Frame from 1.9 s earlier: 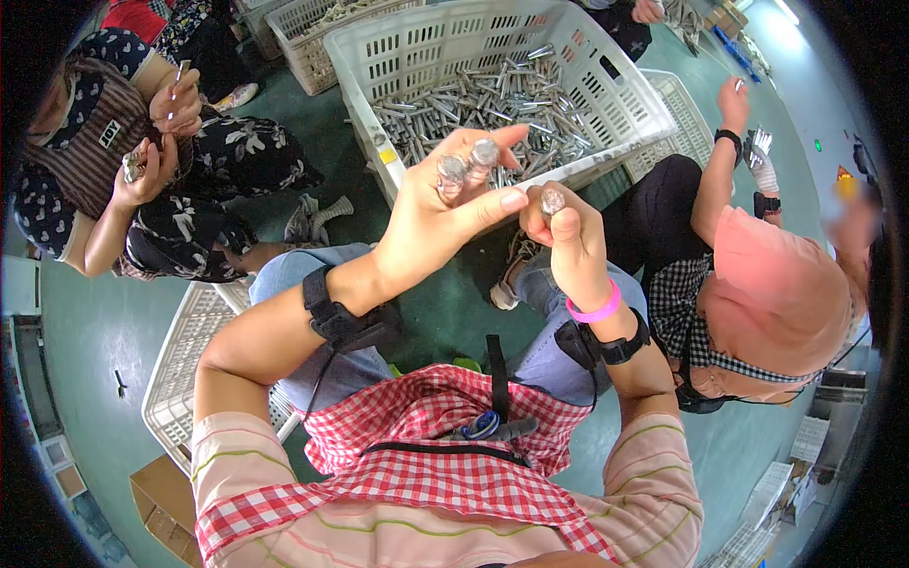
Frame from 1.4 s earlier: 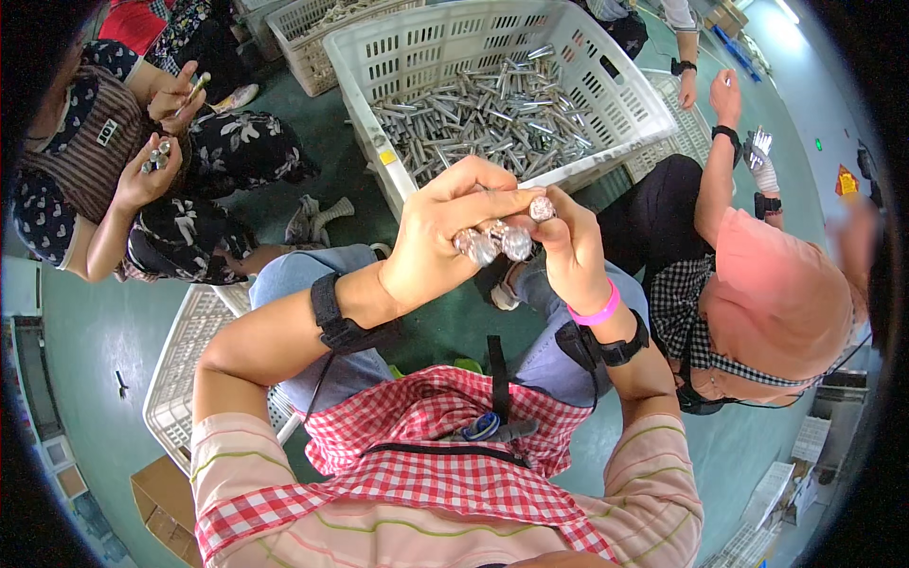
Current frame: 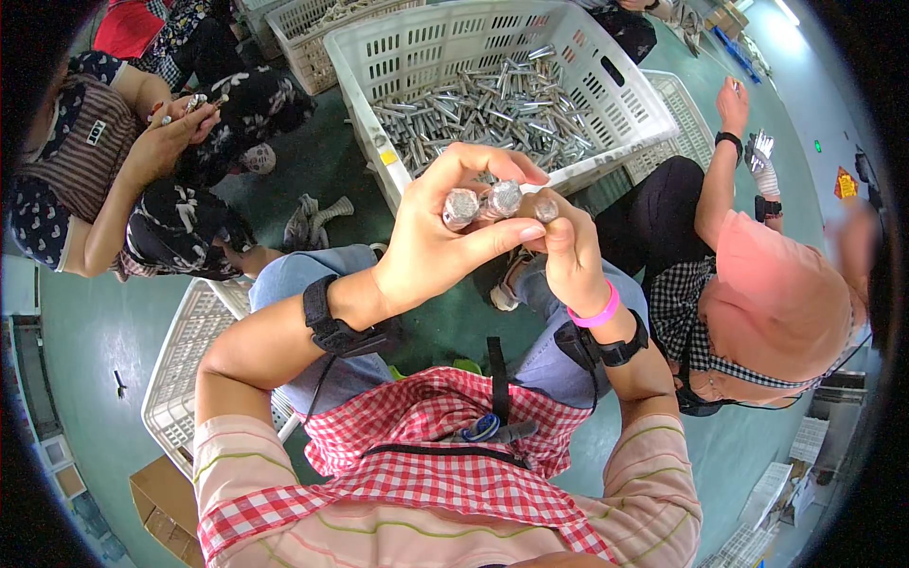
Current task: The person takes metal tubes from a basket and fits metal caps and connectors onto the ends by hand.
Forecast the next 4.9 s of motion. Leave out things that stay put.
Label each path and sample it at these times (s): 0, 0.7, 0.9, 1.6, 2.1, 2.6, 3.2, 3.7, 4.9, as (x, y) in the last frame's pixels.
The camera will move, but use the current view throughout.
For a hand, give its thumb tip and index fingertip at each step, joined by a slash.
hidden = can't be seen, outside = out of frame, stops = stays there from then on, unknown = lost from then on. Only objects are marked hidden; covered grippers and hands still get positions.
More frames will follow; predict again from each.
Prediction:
bunch of silver metal tubes: (491, 206) (498, 209) (498, 209) (498, 211) (490, 206) (488, 207) (484, 198) (413, 182) (382, 89)
left hand: (531, 226)/(514, 170) (535, 231)/(516, 193) (536, 230)/(515, 193) (529, 233)/(517, 192) (534, 230)/(513, 169) (535, 231)/(505, 180) (528, 222)/(499, 175) (464, 190)/(447, 167) (361, 87)/(390, 104)
right hand: (554, 215)/(511, 202) (562, 215)/(508, 193) (580, 207)/(505, 202) (563, 226)/(511, 201) (551, 212)/(525, 195) (550, 217)/(520, 203) (555, 202)/(501, 189) (497, 218)/(465, 189) (464, 108)/(413, 148)

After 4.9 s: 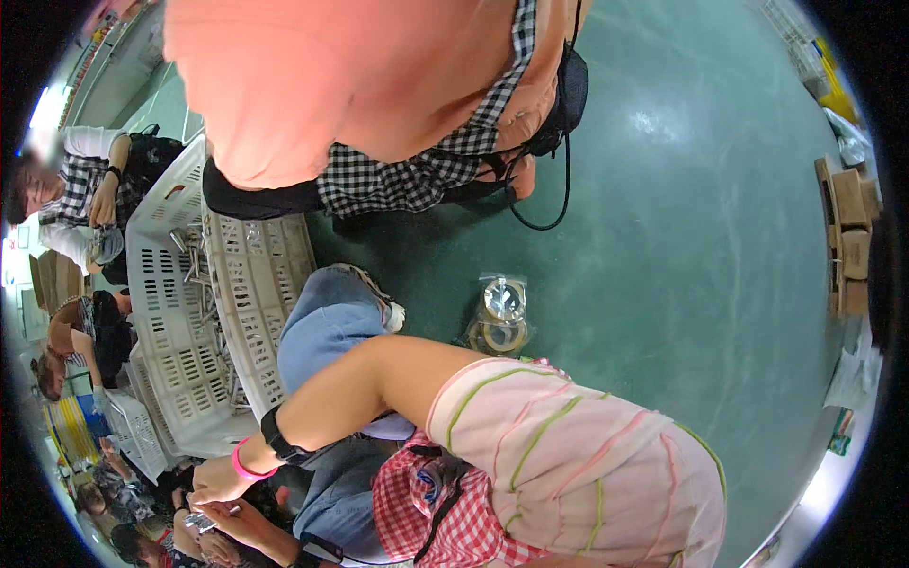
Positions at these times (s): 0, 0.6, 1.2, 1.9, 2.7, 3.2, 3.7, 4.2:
bunch of silver metal tubes: (200, 521) (187, 510) (196, 508) (197, 496) (207, 491) (218, 485) (230, 492) outside
left hand: (203, 512)/(207, 494) (202, 487)/(187, 482) (211, 484)/(196, 479) (218, 476)/(204, 470) (207, 497)/(204, 472) (220, 500)/(212, 474) (228, 505)/(222, 485) outside
right hand: (195, 503)/(220, 512) (182, 487)/(202, 494) (189, 493)/(205, 486) (184, 485)/(202, 473) (226, 481)/(235, 477) (243, 485)/(244, 479) (251, 488)/(251, 480) (225, 445)/(234, 438)

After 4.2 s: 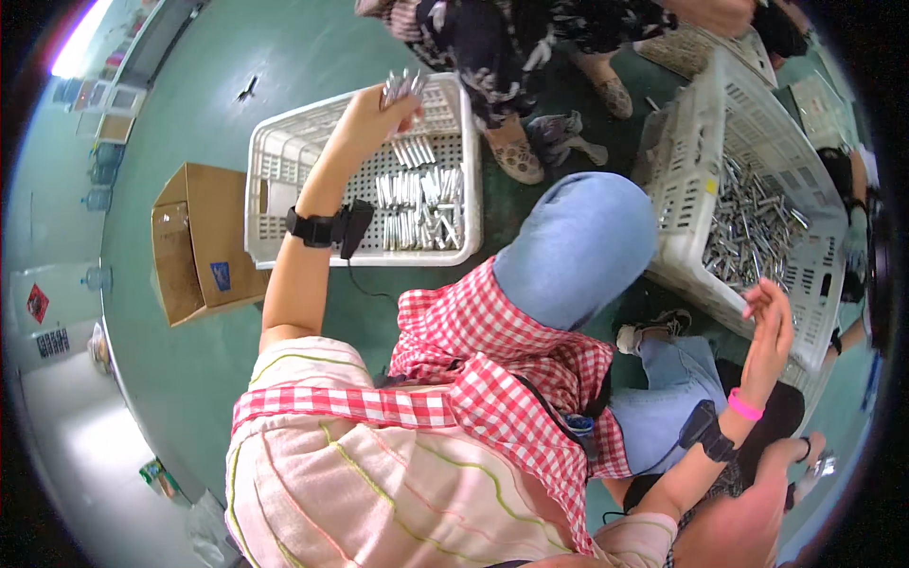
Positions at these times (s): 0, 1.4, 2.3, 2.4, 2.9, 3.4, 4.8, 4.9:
left hand: (420, 99)/(419, 104) (522, 149)/(536, 138) (665, 351)/(670, 347) (667, 350)/(674, 346) (661, 345)/(668, 341) (667, 353)/(669, 353) (650, 389)/(645, 383) (651, 388)/(645, 383)
right hand: (775, 298)/(760, 278) (749, 341)/(749, 327) (481, 353)/(491, 294) (551, 446)/(550, 371) (612, 471)/(607, 415) (690, 397)/(663, 383) (704, 235)/(693, 210) (699, 234)/(691, 211)

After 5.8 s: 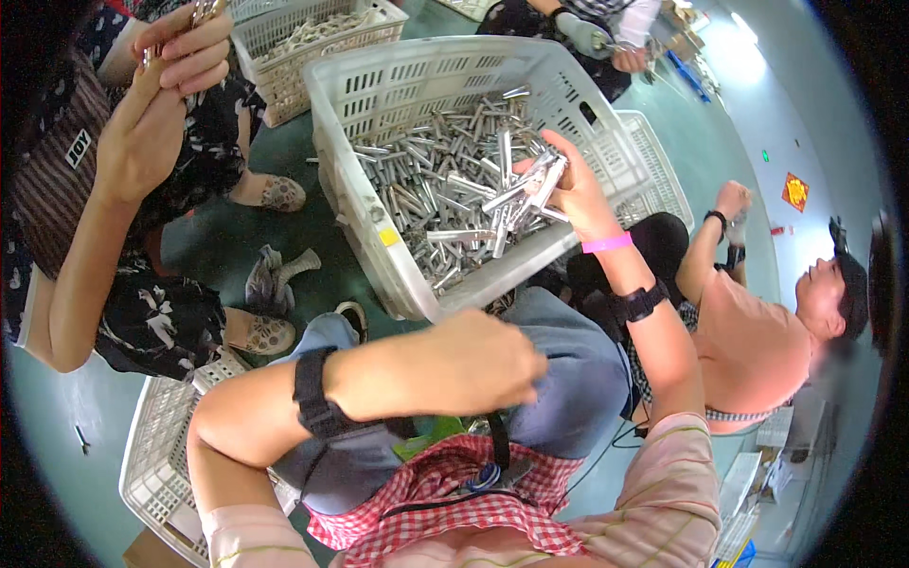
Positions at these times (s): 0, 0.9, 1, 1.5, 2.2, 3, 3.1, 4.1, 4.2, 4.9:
cluster of silver metal tubes: (525, 187) (545, 214) (541, 214) (524, 202) (508, 217) (526, 221) (527, 210) (524, 216) (524, 216) (503, 202)
left hand: (527, 390)/(518, 367) (478, 240)/(494, 226) (482, 238)/(495, 224) (499, 214)/(480, 217) (494, 217)/(475, 216) (489, 187)/(486, 187) (485, 190)/(485, 182) (497, 222)/(493, 222) (497, 221)/(495, 222) (494, 201)/(499, 201)
right hand: (533, 181)/(542, 133) (587, 193)/(583, 187) (589, 189)/(584, 182) (574, 190)/(558, 189) (536, 224)/(540, 183) (565, 197)/(553, 195) (590, 192)/(572, 188) (593, 191)/(573, 190) (593, 190)/(573, 189) (577, 185)/(555, 184)

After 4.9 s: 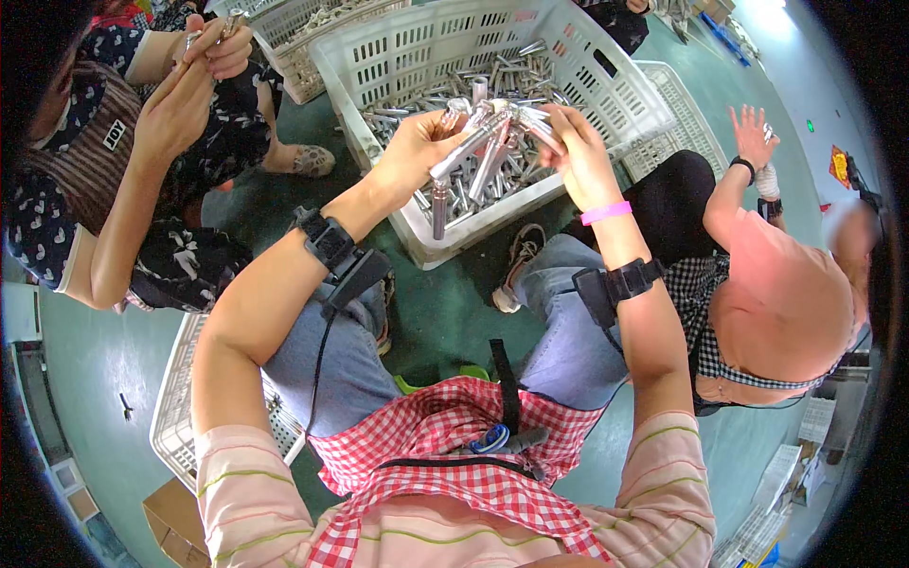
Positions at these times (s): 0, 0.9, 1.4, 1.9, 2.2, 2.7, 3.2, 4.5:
cluster of silver metal tubes: (486, 131) (497, 126) (455, 131) (446, 143) (438, 120) (435, 119) (445, 127) (464, 112)
left hand: (474, 129)/(482, 130) (486, 133)/(482, 134) (451, 135)/(449, 150) (441, 161)/(422, 171) (430, 119)/(417, 139) (419, 114)/(411, 128) (444, 133)/(443, 141) (461, 128)/(449, 148)
right hand: (560, 108)/(540, 110) (511, 141)/(508, 140) (478, 141)/(481, 145) (445, 136)/(448, 130) (465, 143)/(469, 128) (463, 119)/(466, 108) (483, 136)/(479, 101) (467, 138)/(472, 129)

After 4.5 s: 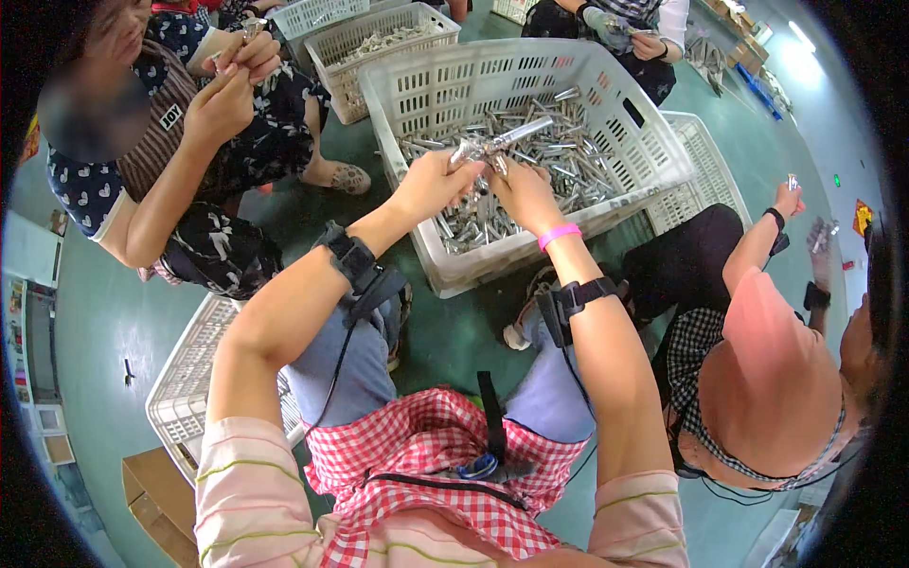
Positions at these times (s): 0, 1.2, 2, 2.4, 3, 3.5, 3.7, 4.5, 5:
cluster of silver metal tubes: (486, 149) (473, 123) (528, 149) (555, 148) (600, 161) (557, 170) (569, 167) (555, 182) (555, 189)
left hand: (480, 164)/(468, 181) (456, 121)/(469, 139) (514, 183)/(516, 162) (499, 157)/(511, 139) (521, 186)/(529, 176) (530, 203)/(543, 170) (525, 201)/(531, 171) (527, 254)/(547, 188) (533, 239)/(540, 220)
right hand: (488, 174)/(494, 166) (490, 193)/(494, 203) (528, 176)/(505, 176) (557, 169)/(539, 172) (568, 175)/(547, 172) (518, 214)/(519, 203) (529, 206)/(524, 197) (548, 214)/(523, 219) (544, 219)/(525, 232)

